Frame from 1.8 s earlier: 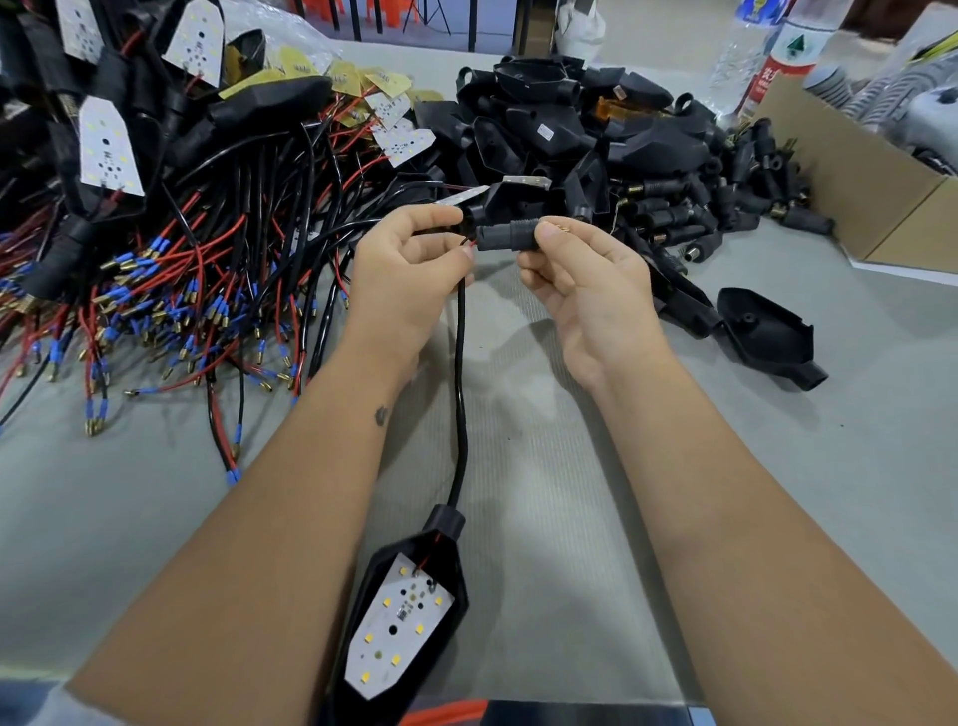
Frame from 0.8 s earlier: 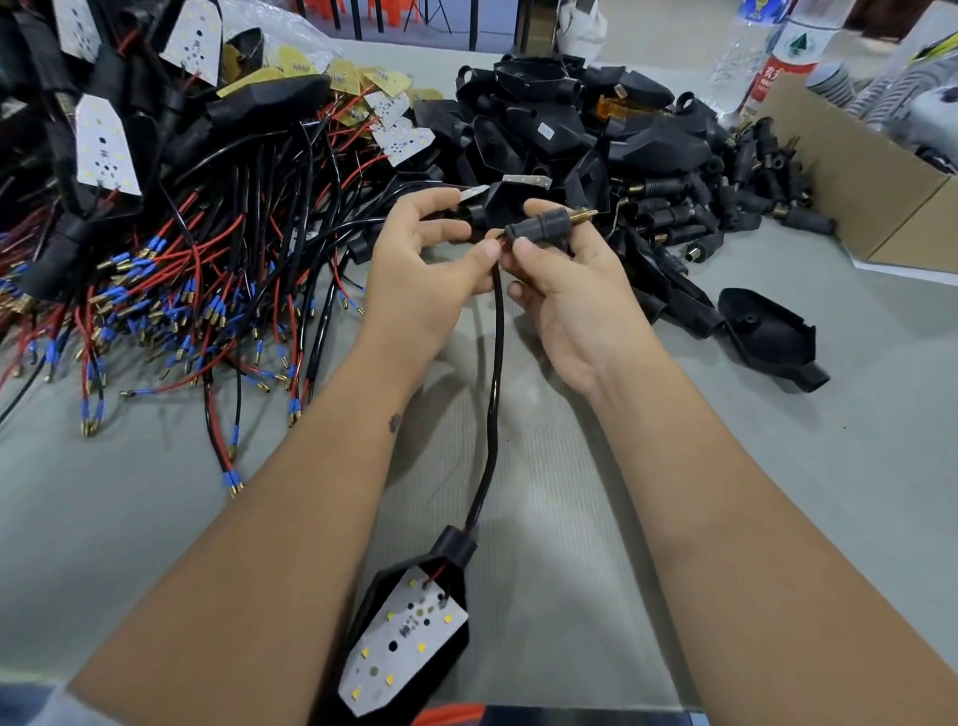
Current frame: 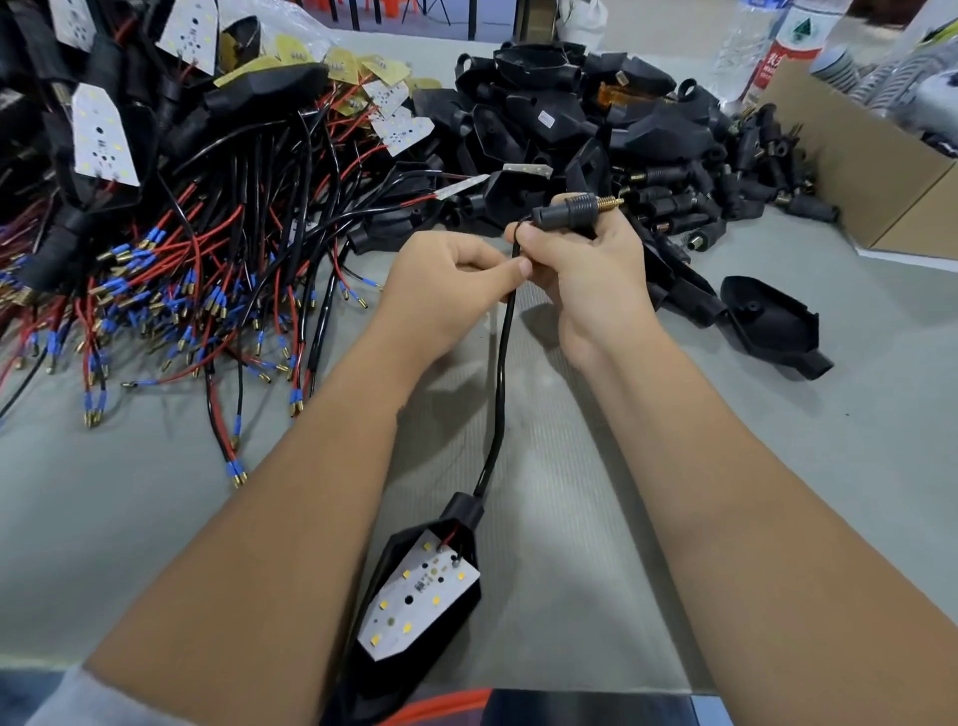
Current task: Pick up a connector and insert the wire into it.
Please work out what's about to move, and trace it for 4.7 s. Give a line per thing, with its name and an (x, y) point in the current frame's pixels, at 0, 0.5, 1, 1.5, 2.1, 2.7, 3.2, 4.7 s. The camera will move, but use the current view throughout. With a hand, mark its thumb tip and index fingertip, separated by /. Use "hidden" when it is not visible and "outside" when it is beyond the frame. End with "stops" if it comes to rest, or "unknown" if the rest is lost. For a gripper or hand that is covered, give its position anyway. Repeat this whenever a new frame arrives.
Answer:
black cylindrical connector with brass thread: (569, 214) (572, 181) (539, 213) (523, 222) (527, 223) (526, 222) (533, 221) (568, 218)
black mirror housing with fitted LED panel and cable: (416, 596) (430, 557) (409, 604) (411, 577) (408, 586) (412, 582) (408, 587) (411, 537)
left hand: (524, 264)/(522, 278) (522, 254)/(515, 280) (471, 241)/(491, 239) (453, 225)/(466, 228) (472, 235)/(482, 239) (470, 223)/(475, 215) (479, 223)/(496, 227) (513, 259)/(517, 253)
right hand: (518, 235)/(548, 210) (519, 211)/(555, 178) (488, 246)/(514, 218) (504, 219)/(501, 222) (505, 219)/(493, 230) (505, 221)/(502, 226) (511, 214)/(512, 231) (551, 199)/(549, 227)

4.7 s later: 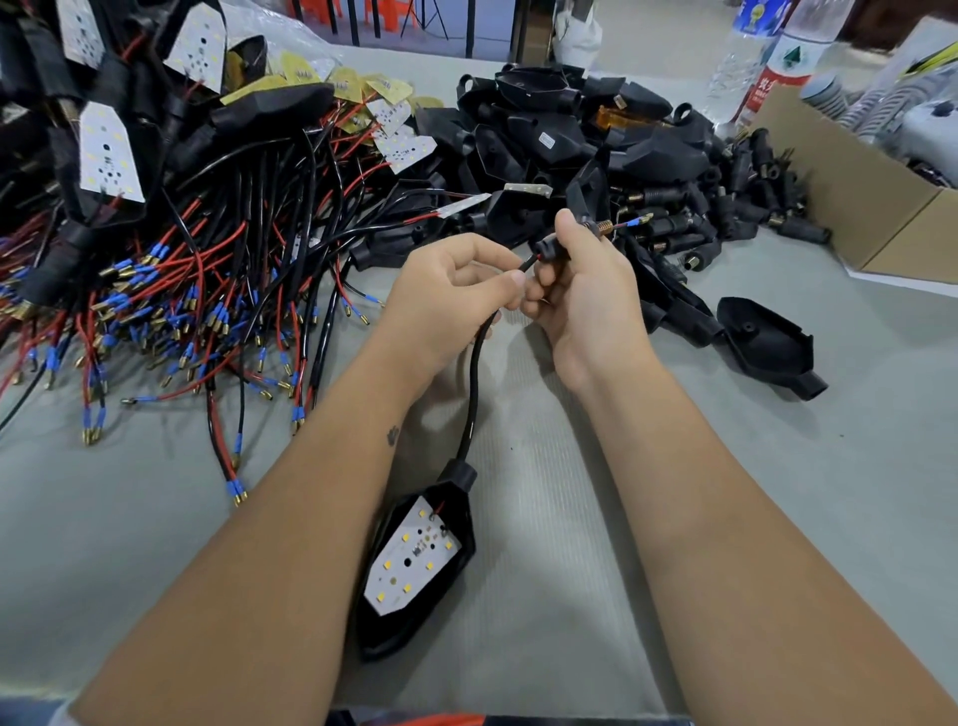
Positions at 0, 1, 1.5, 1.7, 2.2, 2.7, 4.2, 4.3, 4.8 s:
black cylindrical connector with brass thread: (569, 240) (581, 237) (575, 237) (570, 239) (577, 235) (531, 239) (491, 271) (498, 274) (455, 219)
black mirror housing with fitted LED panel and cable: (412, 557) (424, 505) (431, 465) (434, 447) (455, 411) (462, 386) (561, 373) (571, 374) (568, 206)
left hand: (515, 280)/(520, 274) (505, 271)/(522, 297) (509, 270)/(528, 306) (517, 286)/(528, 315) (531, 319)/(528, 337) (507, 277)/(472, 245) (463, 275)/(482, 211) (483, 286)/(496, 249) (440, 230)/(435, 206)
right hand: (553, 220)/(550, 249) (561, 213)/(556, 247) (554, 215)/(557, 252) (542, 222)/(548, 256) (551, 216)/(548, 251) (502, 230)/(509, 265) (477, 293)/(502, 321) (494, 298)/(519, 323) (614, 180)/(575, 185)

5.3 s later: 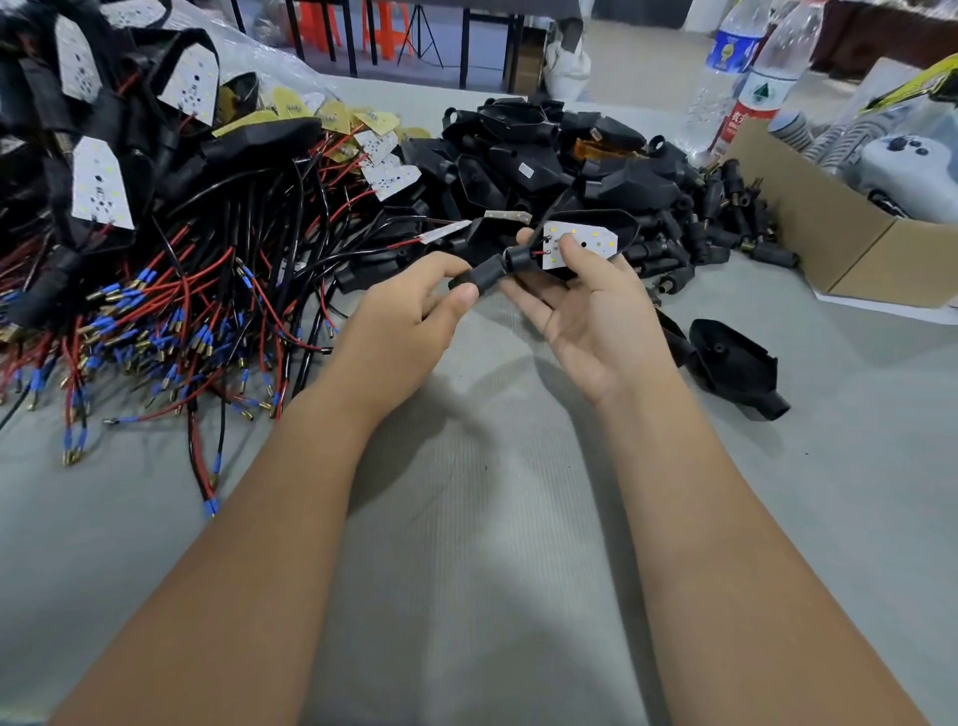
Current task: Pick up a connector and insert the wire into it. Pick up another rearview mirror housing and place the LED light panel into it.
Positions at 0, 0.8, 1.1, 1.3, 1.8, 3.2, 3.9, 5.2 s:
black cylindrical connector with brass thread: (479, 275) (377, 174) outside outside outside outside stops
black mirror housing with fitted LED panel and cable: (578, 244) (477, 115) outside outside outside outside stops
white LED panel with yellow back and cable: hidden hidden hidden hidden hidden (648, 184) (865, 142) (730, 400)
black mirror housing shell: hidden hidden hidden hidden hidden hidden (538, 265) (471, 288)
left hand: (473, 286)/(486, 283) (354, 158)/(310, 231) outside outside (3, 33)/outside (370, 300)/(383, 328) (374, 311)/(389, 327) (443, 302)/(444, 262)
right hand: (552, 247)/(544, 228) (444, 102)/(414, 121) outside/(114, 22) (250, 64)/(197, 89) (398, 215)/(362, 226) (549, 189)/(509, 197) (647, 223)/(610, 235) (539, 250)/(517, 238)

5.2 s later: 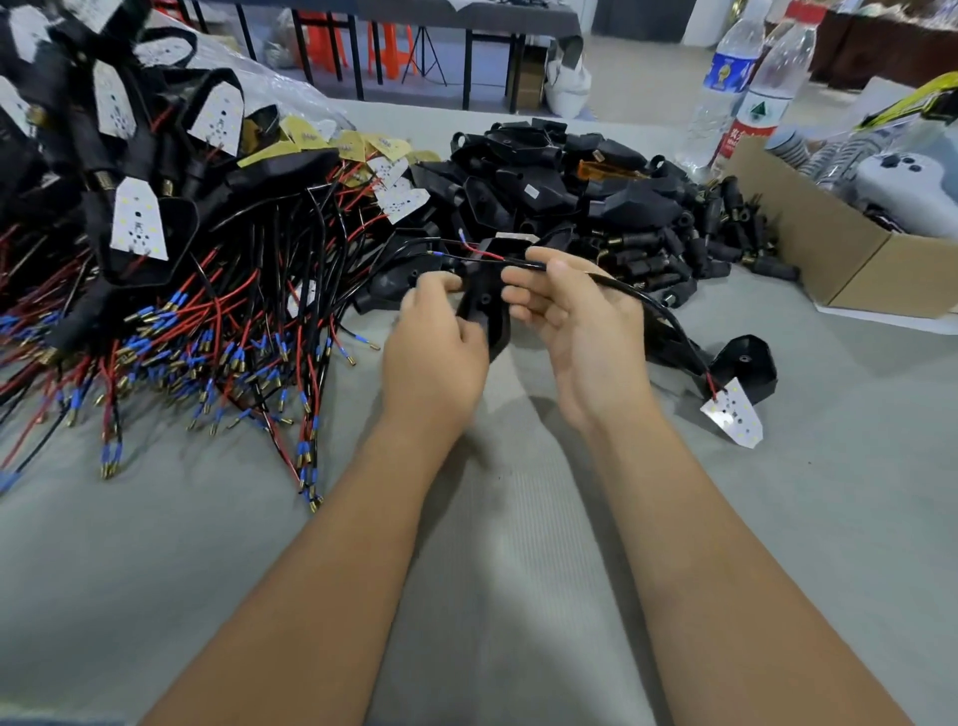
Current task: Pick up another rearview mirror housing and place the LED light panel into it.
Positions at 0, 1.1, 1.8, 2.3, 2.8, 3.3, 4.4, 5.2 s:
white LED panel with yellow back and cable: (733, 413) (761, 426) (776, 425) (775, 426) (802, 440) (794, 444) (743, 425) (714, 401)
black mirror housing shell: (482, 307) (442, 275) (456, 267) (502, 279) (523, 285) (511, 295) (510, 289) (540, 276)
left hand: (456, 321)/(456, 282) (439, 284)/(453, 262) (457, 331)/(467, 277) (471, 317)/(475, 266) (495, 326)/(492, 281) (483, 324)/(481, 284) (439, 284)/(443, 280) (457, 303)/(476, 298)
right hand: (547, 271)/(527, 260) (471, 326)/(470, 315) (516, 298)/(517, 290) (522, 293)/(520, 288) (544, 299)/(540, 293) (514, 309)/(509, 305) (495, 306)/(525, 301) (522, 283)/(539, 263)

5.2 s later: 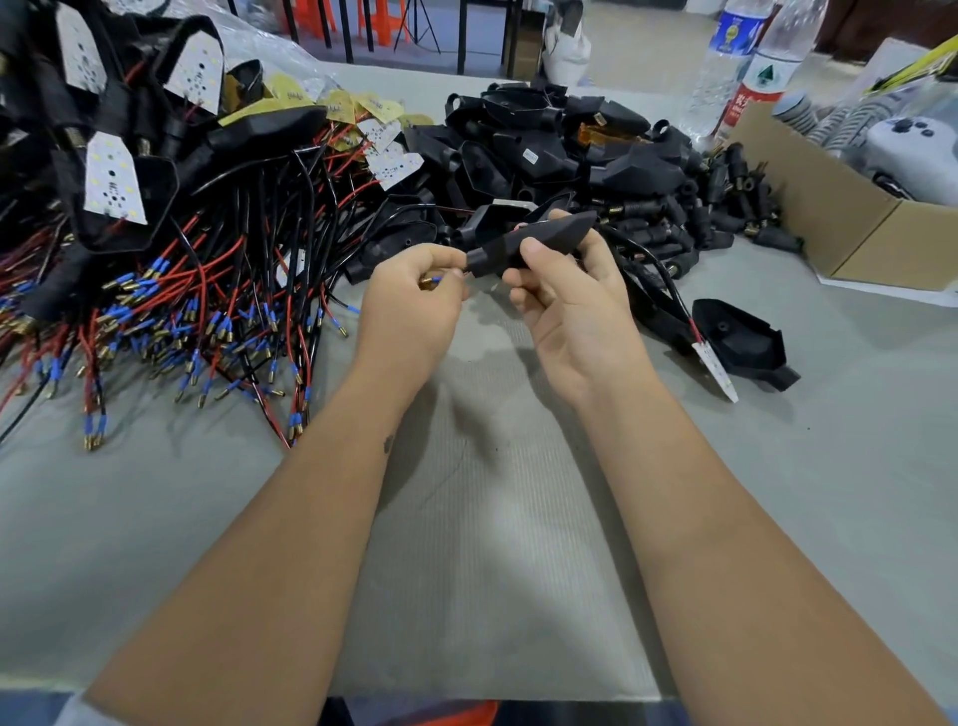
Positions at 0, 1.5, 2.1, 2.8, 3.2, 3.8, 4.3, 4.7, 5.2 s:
white LED panel with yellow back and cable: (716, 370) (683, 273) (648, 286) (620, 213) (583, 217) (548, 225) (548, 263) (525, 269) (522, 266)
black mirror housing shell: (539, 241) (511, 244) (523, 247) (527, 257) (522, 256) (510, 295) (505, 287) (504, 292) (506, 282)
left hand: (452, 270)/(472, 265) (357, 260)/(384, 201) (466, 250)/(467, 216) (453, 254)/(449, 299) (439, 230)/(443, 274) (509, 325)/(504, 273) (501, 314)/(486, 298) (510, 313)/(494, 260) (513, 303)/(485, 268)
right hand: (520, 249)/(538, 228) (522, 246)/(539, 226) (512, 248)/(501, 227) (517, 276)/(529, 229) (524, 259)/(525, 228) (544, 238)/(513, 263) (535, 268)/(532, 265) (510, 274)/(503, 274) (517, 269)/(512, 267)

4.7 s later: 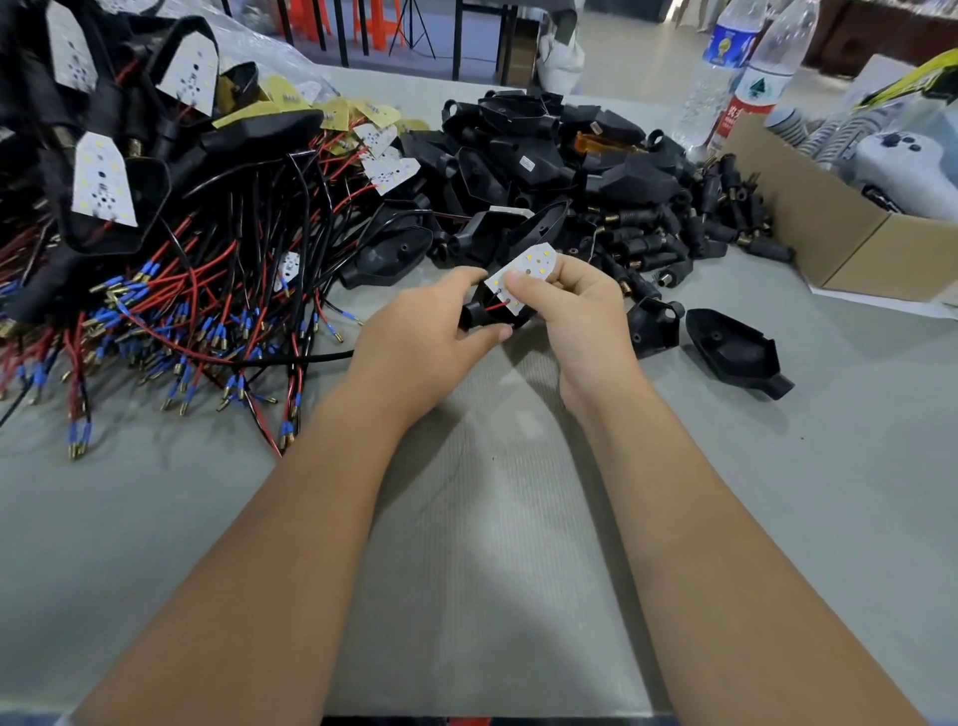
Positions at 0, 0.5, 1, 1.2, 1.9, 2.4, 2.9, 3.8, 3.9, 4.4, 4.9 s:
white LED panel with yellow back and cable: (522, 277) (520, 274) (516, 273) (516, 278) (527, 276) (527, 268) (455, 347) (470, 447) (477, 445) (464, 444) (464, 543)
black mirror housing shell: (501, 299) (503, 289) (505, 285) (506, 289) (523, 276) (523, 273) (456, 355) (467, 453) (475, 451) (467, 447) (468, 546)
left hand: (507, 320)/(492, 267) (510, 310)/(482, 275) (509, 305)/(491, 258) (513, 306)/(498, 251) (479, 296)/(460, 235) (402, 232)/(429, 272) (372, 237)/(407, 228) (521, 313)/(531, 330) (526, 310)/(533, 333) (513, 285)/(540, 339) (385, 246)/(408, 227)
right hand: (507, 281)/(501, 281) (515, 276)/(510, 275) (523, 268)/(540, 251) (537, 254)/(560, 249) (547, 266)/(547, 267) (548, 260)/(555, 275) (448, 349)/(464, 321) (466, 279)/(477, 304) (487, 253)/(487, 290) (530, 263)/(502, 263) (459, 303)/(460, 338)

